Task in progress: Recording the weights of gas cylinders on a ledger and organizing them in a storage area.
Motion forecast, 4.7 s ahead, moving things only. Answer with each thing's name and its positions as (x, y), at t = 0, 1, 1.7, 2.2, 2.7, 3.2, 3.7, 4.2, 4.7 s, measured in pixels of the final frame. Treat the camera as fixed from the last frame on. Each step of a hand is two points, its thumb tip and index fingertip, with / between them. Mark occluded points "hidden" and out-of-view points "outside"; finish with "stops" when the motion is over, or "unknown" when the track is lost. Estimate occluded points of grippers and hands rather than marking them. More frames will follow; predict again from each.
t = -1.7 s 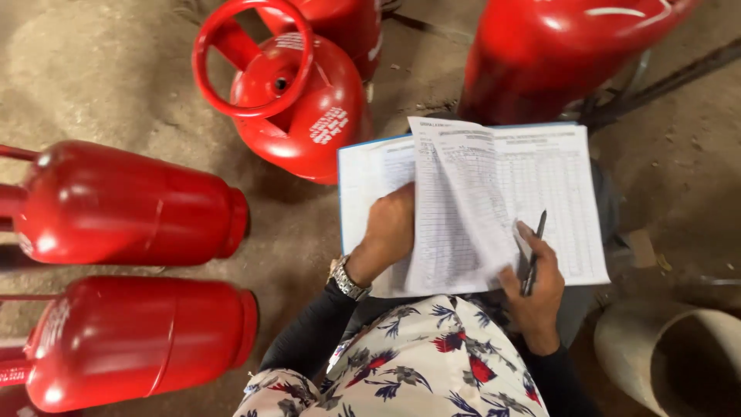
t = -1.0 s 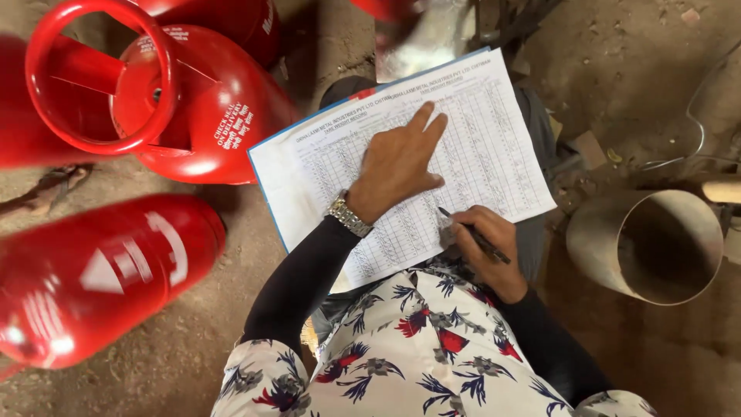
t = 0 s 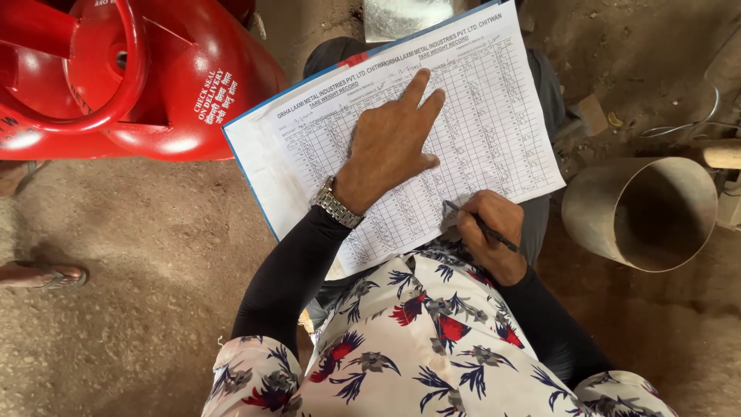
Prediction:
black pen: (483, 226) (493, 218) (431, 175) (421, 133) (433, 139) (445, 127) (443, 134) (436, 140) (429, 145)
left hand: (436, 163)/(438, 91) (435, 164)/(436, 94) (446, 137)/(465, 138) (442, 129)/(439, 130) (454, 149)/(448, 135) (455, 159)/(443, 144) (453, 164)/(445, 148) (453, 167)/(439, 164) (449, 169)/(439, 158)
right hand: (463, 211)/(469, 214) (477, 207)/(480, 211) (447, 184)/(450, 154) (475, 111)/(472, 98) (482, 107)/(480, 101) (479, 115)/(479, 102) (478, 127)/(476, 109) (470, 131)/(470, 113) (458, 138)/(454, 115)

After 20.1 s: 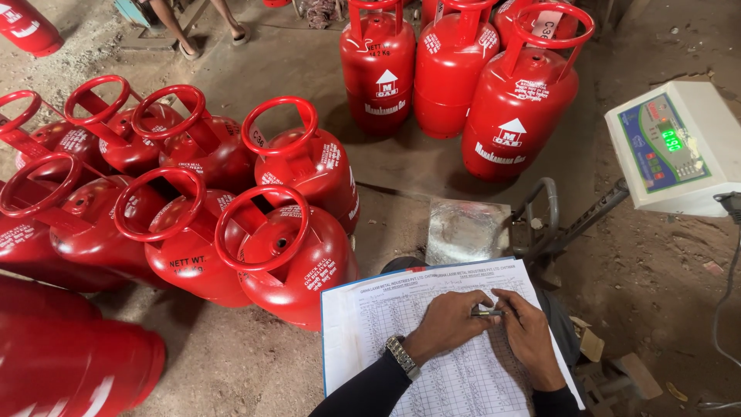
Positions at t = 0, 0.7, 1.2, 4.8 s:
black pen: (484, 312) (484, 312) (485, 312) (507, 323)
left hand: (497, 324)/(488, 309) (499, 323)/(490, 311) (499, 323)/(490, 310) (512, 338)/(509, 316)

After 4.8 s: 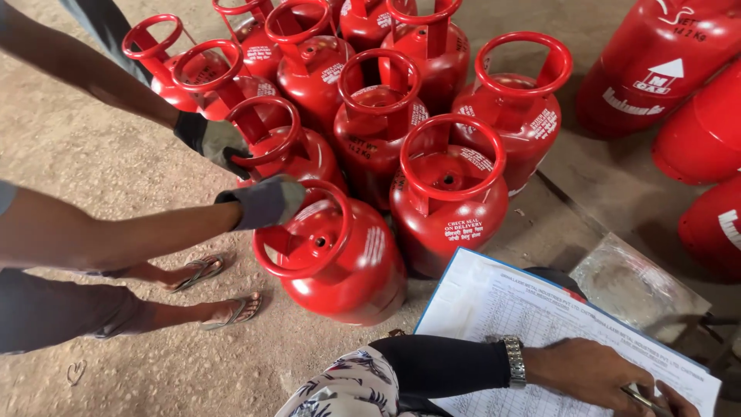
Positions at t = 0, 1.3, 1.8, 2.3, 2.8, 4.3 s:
black pen: (643, 400) (588, 379) (590, 382) (592, 384) (593, 381) (545, 404)
left hand: (642, 416)/(647, 395) (623, 406)/(625, 388) (625, 406)/(624, 386) (624, 411)/(619, 390) (621, 408)/(619, 389) outside/(560, 413)

